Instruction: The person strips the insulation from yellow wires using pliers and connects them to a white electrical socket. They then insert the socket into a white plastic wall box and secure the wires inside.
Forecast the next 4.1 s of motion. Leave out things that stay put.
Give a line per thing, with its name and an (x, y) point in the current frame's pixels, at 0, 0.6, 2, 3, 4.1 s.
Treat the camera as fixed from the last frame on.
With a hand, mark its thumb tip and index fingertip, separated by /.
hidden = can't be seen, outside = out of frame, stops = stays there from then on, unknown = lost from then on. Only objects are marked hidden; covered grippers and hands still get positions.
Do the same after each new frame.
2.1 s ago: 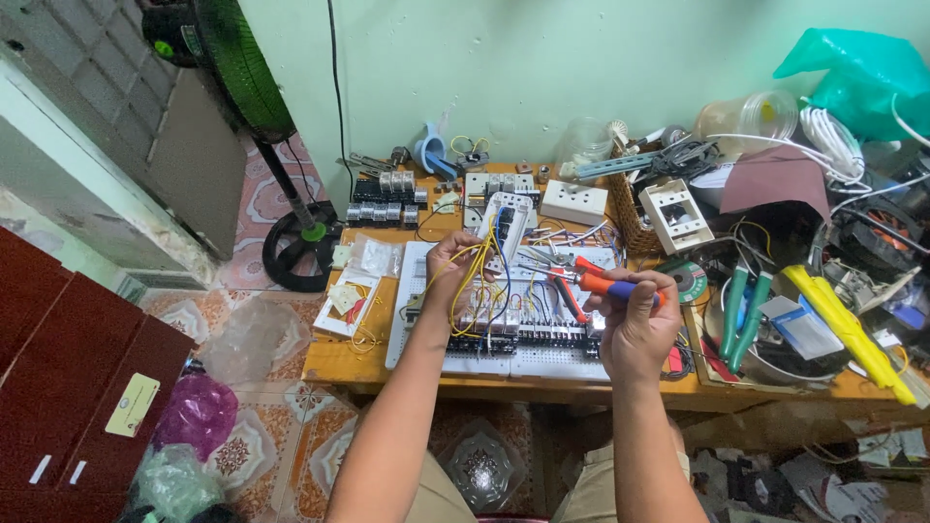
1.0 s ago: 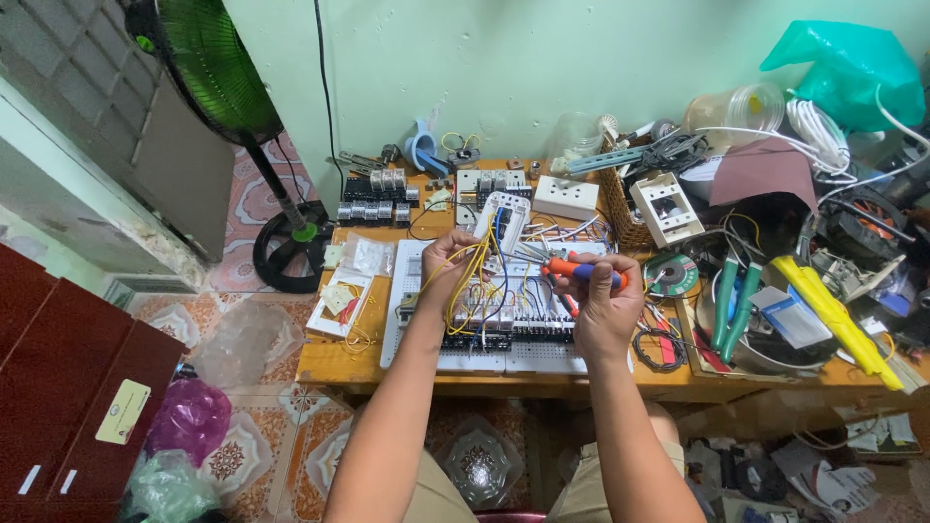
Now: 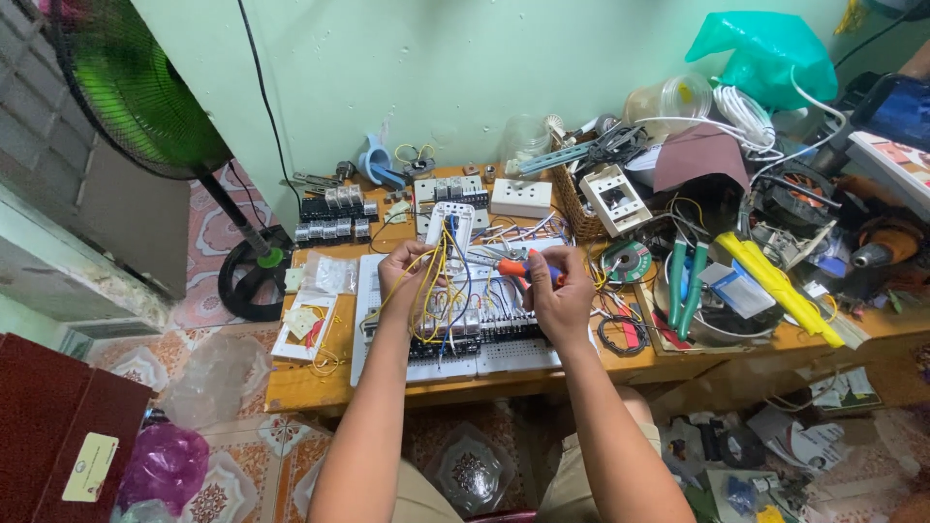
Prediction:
right hand: (532, 252)/(536, 255) (519, 265)/(530, 258) (521, 276)/(533, 257) (525, 272)/(532, 260) (510, 278)/(515, 276)

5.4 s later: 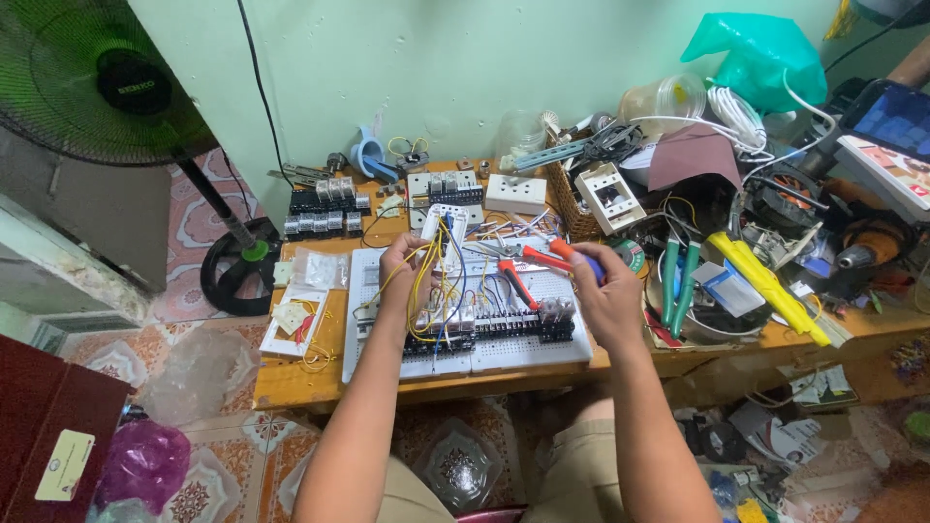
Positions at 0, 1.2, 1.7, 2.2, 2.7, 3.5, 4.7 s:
white electrical socket with yellow and blue wires: (443, 231) (446, 227) (453, 225) (456, 226) (455, 224) (386, 330) (345, 492)
orange and blue screwdriver: (587, 266) (589, 293) stops
left hand: (439, 252)/(434, 247) (449, 253)/(444, 247) (451, 251)/(448, 246) (451, 252)/(451, 249) (450, 251)/(450, 248) (419, 362)/(366, 308) (385, 480)/(381, 455)
right hand: (577, 254)/(571, 247) (461, 259)/(473, 233) (463, 272)/(456, 253) (459, 253)/(458, 256) (468, 273)/(473, 218) (455, 379)/(444, 309) (495, 448)/(503, 448)

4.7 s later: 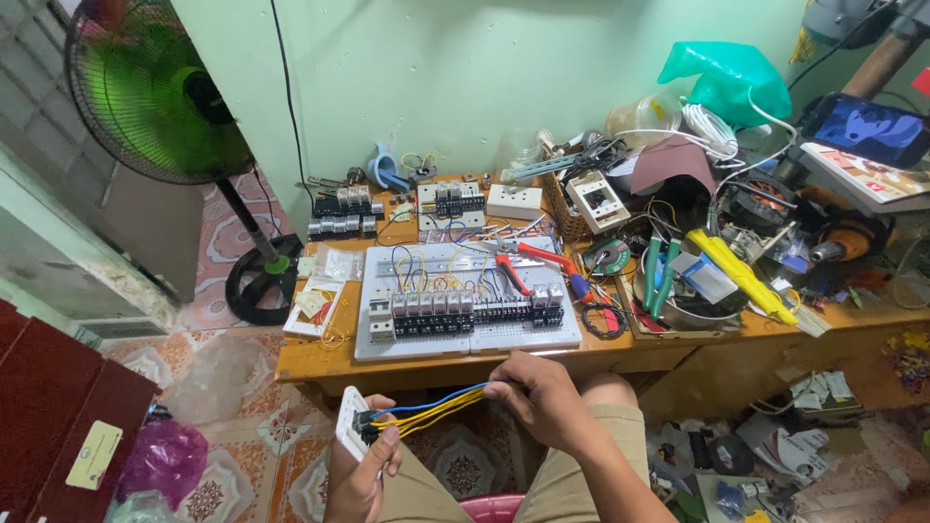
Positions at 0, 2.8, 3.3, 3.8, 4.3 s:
white electrical socket with yellow and blue wires: (359, 424) hidden hidden hidden (384, 342)
white plastic wall box: (597, 200) (607, 249) (569, 324) (563, 327) (605, 313)
right hand: (487, 388)/(495, 391) (601, 279)/(625, 234) (570, 345)/(581, 305) (581, 347)/(549, 292) (631, 328)/(573, 292)

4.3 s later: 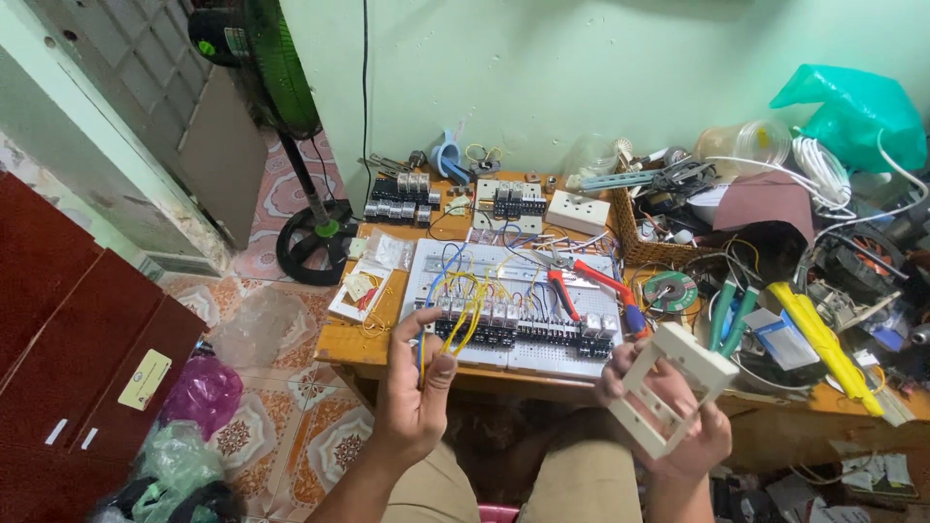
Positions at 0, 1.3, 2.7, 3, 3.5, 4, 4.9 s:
white electrical socket with yellow and blue wires: (426, 370) (516, 430) (466, 349) (456, 355) (441, 365) (440, 364) (439, 384)
white plastic wall box: (668, 389) (593, 396) (573, 398) (574, 396) (576, 389) (573, 384) (558, 376)
left hand: (451, 362)/(446, 319) (538, 394)/(543, 388) (536, 373)/(538, 361) (537, 372)/(538, 362) (526, 366)/(524, 382) (532, 356)/(535, 345) (531, 368)/(550, 351)
right hand: (699, 420)/(636, 355) (623, 399)/(557, 356) (606, 365)/(532, 358) (606, 361)/(533, 356) (609, 355)/(537, 342) (607, 355)/(538, 345) (574, 348)/(534, 343)

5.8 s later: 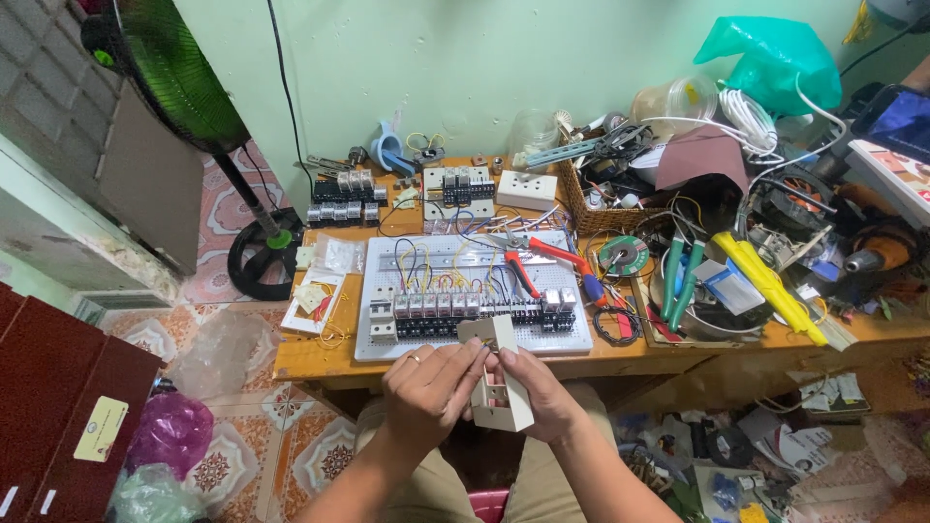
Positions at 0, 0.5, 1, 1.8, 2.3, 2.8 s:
white electrical socket with yellow and blue wires: hidden hidden (456, 426) (457, 430) (476, 435) (469, 435)
white plastic wall box: (496, 373) (490, 369) (464, 383) (463, 377) (465, 382) (480, 395)
left hand: (487, 356)/(480, 344) (471, 361)/(479, 340) (459, 380)/(444, 362) (444, 394)/(438, 358) (464, 403)/(459, 344) (492, 404)/(487, 373)
right hand: (500, 349)/(482, 359) (504, 345)/(474, 345) (466, 386)/(448, 349) (464, 373)/(464, 329) (474, 360)/(471, 357) (526, 340)/(526, 334)

